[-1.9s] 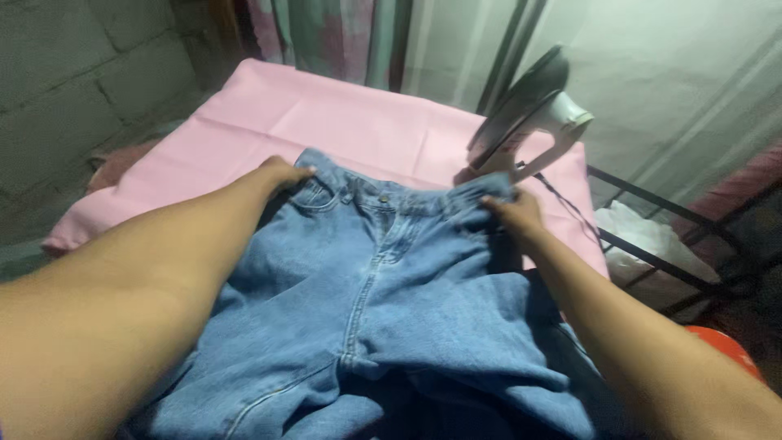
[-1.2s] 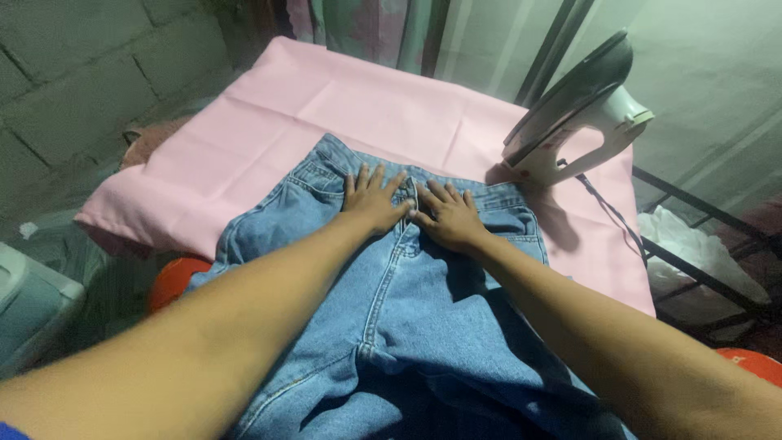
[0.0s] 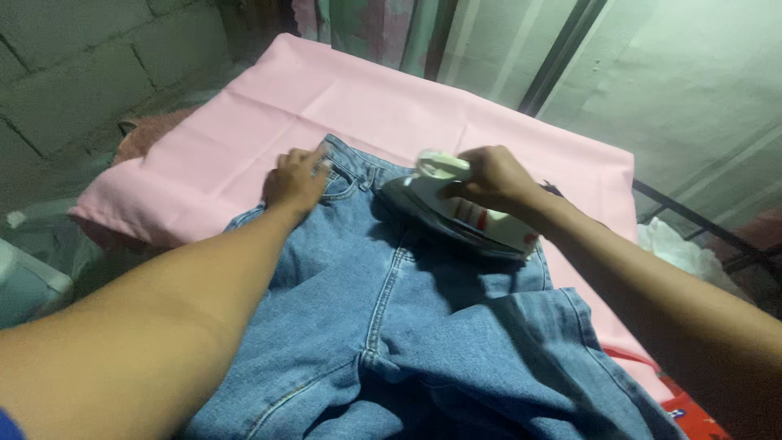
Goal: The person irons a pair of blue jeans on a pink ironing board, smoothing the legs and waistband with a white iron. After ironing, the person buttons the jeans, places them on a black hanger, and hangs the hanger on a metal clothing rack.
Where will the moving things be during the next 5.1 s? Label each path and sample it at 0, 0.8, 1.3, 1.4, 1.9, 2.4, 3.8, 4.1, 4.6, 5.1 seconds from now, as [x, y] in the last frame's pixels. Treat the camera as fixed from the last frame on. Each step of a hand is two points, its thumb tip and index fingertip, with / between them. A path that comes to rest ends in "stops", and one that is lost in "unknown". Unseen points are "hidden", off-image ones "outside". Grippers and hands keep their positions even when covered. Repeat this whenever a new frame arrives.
white clothes iron: [470, 214] [496, 142] [389, 145] [393, 144] [492, 173] [407, 150] [394, 149] [420, 153] [485, 167] [390, 152]
left hand: [329, 170]/[325, 147] [304, 182]/[313, 141] [303, 177]/[307, 144] [305, 172]/[308, 143] [314, 171]/[322, 145] [312, 171]/[318, 147] [307, 175]/[312, 141] [311, 170]/[315, 141] [312, 171]/[317, 143] [303, 177]/[312, 140]
right hand: [445, 196]/[452, 177] [489, 121]/[501, 108] [365, 131]/[376, 117] [370, 131]/[390, 126] [472, 156]/[486, 152] [384, 136]/[406, 128] [369, 136]/[384, 124] [398, 141]/[413, 133] [463, 155]/[482, 147] [367, 139]/[384, 126]

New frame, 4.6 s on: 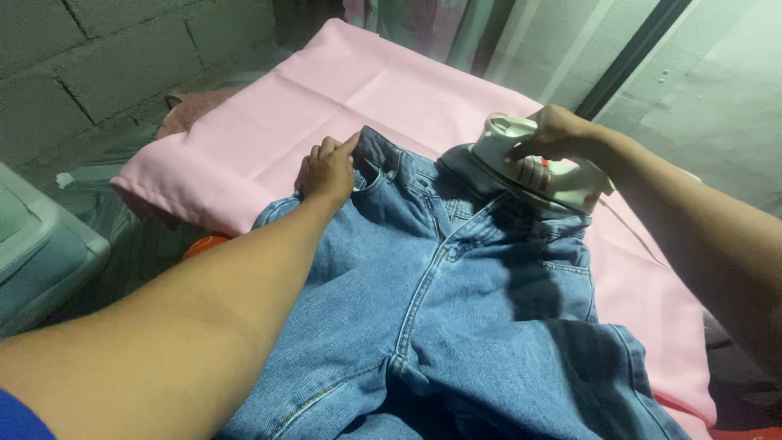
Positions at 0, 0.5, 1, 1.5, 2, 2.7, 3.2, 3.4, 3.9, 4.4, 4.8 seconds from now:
blue jeans: [422, 306] [423, 307] [420, 307] [418, 305] [417, 305] [420, 313] [420, 306] [430, 307] [427, 335] [424, 357] [412, 342]
white clothes iron: [535, 174] [434, 148] [539, 133] [633, 136] [631, 143] [682, 163] [718, 182] stops
left hand: [351, 161]/[359, 133] [341, 167]/[354, 130] [348, 162]/[356, 132] [349, 160]/[358, 130] [350, 163]/[359, 135] [390, 146]/[410, 126] [424, 188]/[410, 172] [438, 182]/[427, 171] [475, 189]/[462, 192] [479, 202]/[478, 214] [481, 270]/[455, 246]
right hand: [511, 158]/[531, 151] [412, 133]/[429, 121] [552, 115]/[557, 110] [652, 154]/[661, 157] [636, 145]/[654, 156] [651, 190]/[667, 199] [490, 217]/[504, 197] [508, 212]/[517, 203] [508, 215]/[503, 200] [505, 228]/[495, 209] [503, 274]/[488, 249]

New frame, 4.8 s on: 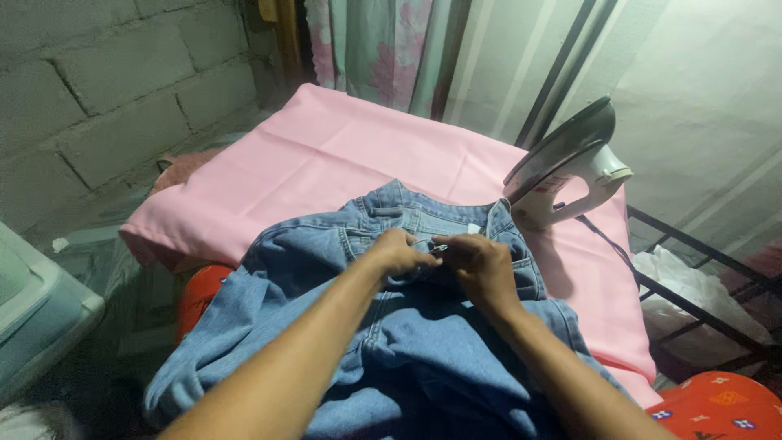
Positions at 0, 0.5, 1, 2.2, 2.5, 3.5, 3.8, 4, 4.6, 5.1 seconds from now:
left hand: [438, 264]/[418, 249] [430, 253]/[429, 264] [433, 261]/[427, 268] [433, 260]/[429, 263] [433, 263]/[429, 264] [434, 282]/[432, 267] [432, 282]/[425, 260] [433, 280]/[434, 266] [438, 272]/[436, 262] [434, 252]/[435, 263]
right hand: [448, 258]/[434, 238] [442, 274]/[439, 249] [451, 274]/[444, 252] [449, 274]/[446, 253] [448, 274]/[442, 253] [451, 278]/[446, 255] [452, 277]/[447, 257] [451, 276]/[447, 256] [449, 273]/[443, 254] [446, 267]/[442, 255]

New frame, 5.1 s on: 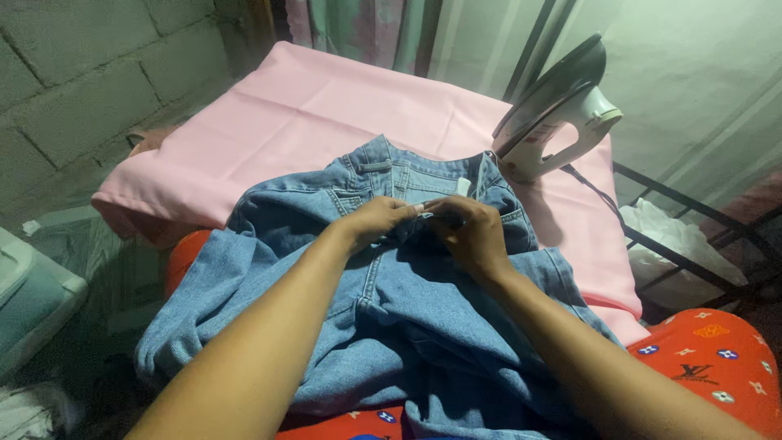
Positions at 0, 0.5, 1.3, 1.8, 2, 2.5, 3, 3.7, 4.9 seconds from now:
left hand: [420, 210]/[422, 222] [416, 206]/[418, 221] [425, 226]/[421, 227] [421, 220]/[415, 226] [423, 223]/[416, 224] [424, 227]/[410, 216] [417, 214]/[417, 224] [429, 223]/[414, 220] [412, 194]/[395, 191]
right hand: [432, 222]/[428, 210] [428, 218]/[430, 206] [432, 217]/[432, 213] [429, 225]/[427, 214] [431, 225]/[430, 215] [435, 222]/[427, 214] [423, 229]/[422, 207] [434, 238]/[442, 221] [430, 214]/[427, 190]

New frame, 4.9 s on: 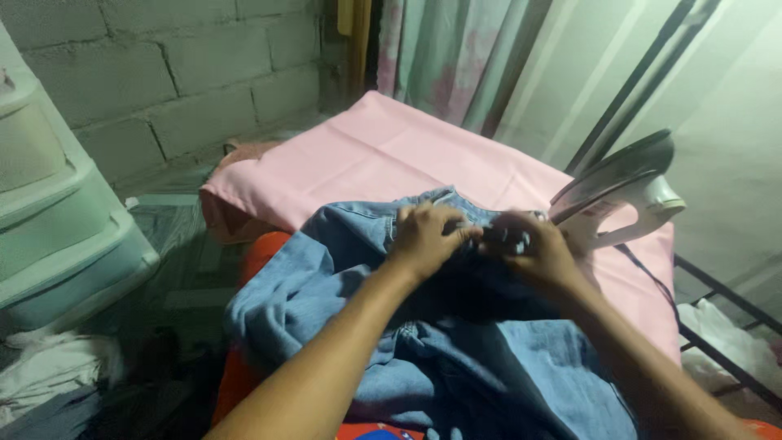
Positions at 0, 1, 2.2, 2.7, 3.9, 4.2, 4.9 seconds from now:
blue jeans: [428, 312] [414, 433] hidden outside [31, 405] [3, 413] [6, 406]
left hand: [481, 233]/[463, 229] [370, 89]/[362, 113] outside outside outside outside outside
right hand: [492, 254]/[492, 233] [445, 88]/[475, 84] outside outside [80, 272]/[63, 270] [74, 276]/[64, 276] [29, 330]/[9, 329]

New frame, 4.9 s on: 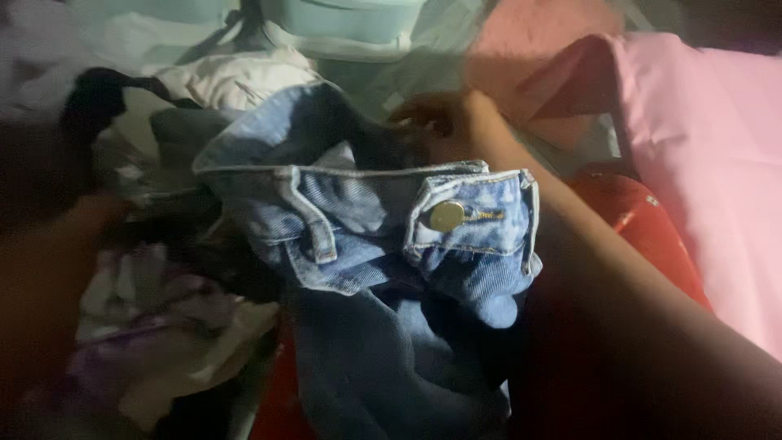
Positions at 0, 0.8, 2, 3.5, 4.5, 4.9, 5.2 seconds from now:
blue jeans: [391, 257] [379, 259] outside outside outside hidden outside
left hand: [175, 194]/[180, 210] [160, 209]/[162, 229] outside unknown
right hand: [412, 140]/[396, 120] [383, 179]/[363, 123] [732, 111]/[679, 81] outside outside unknown

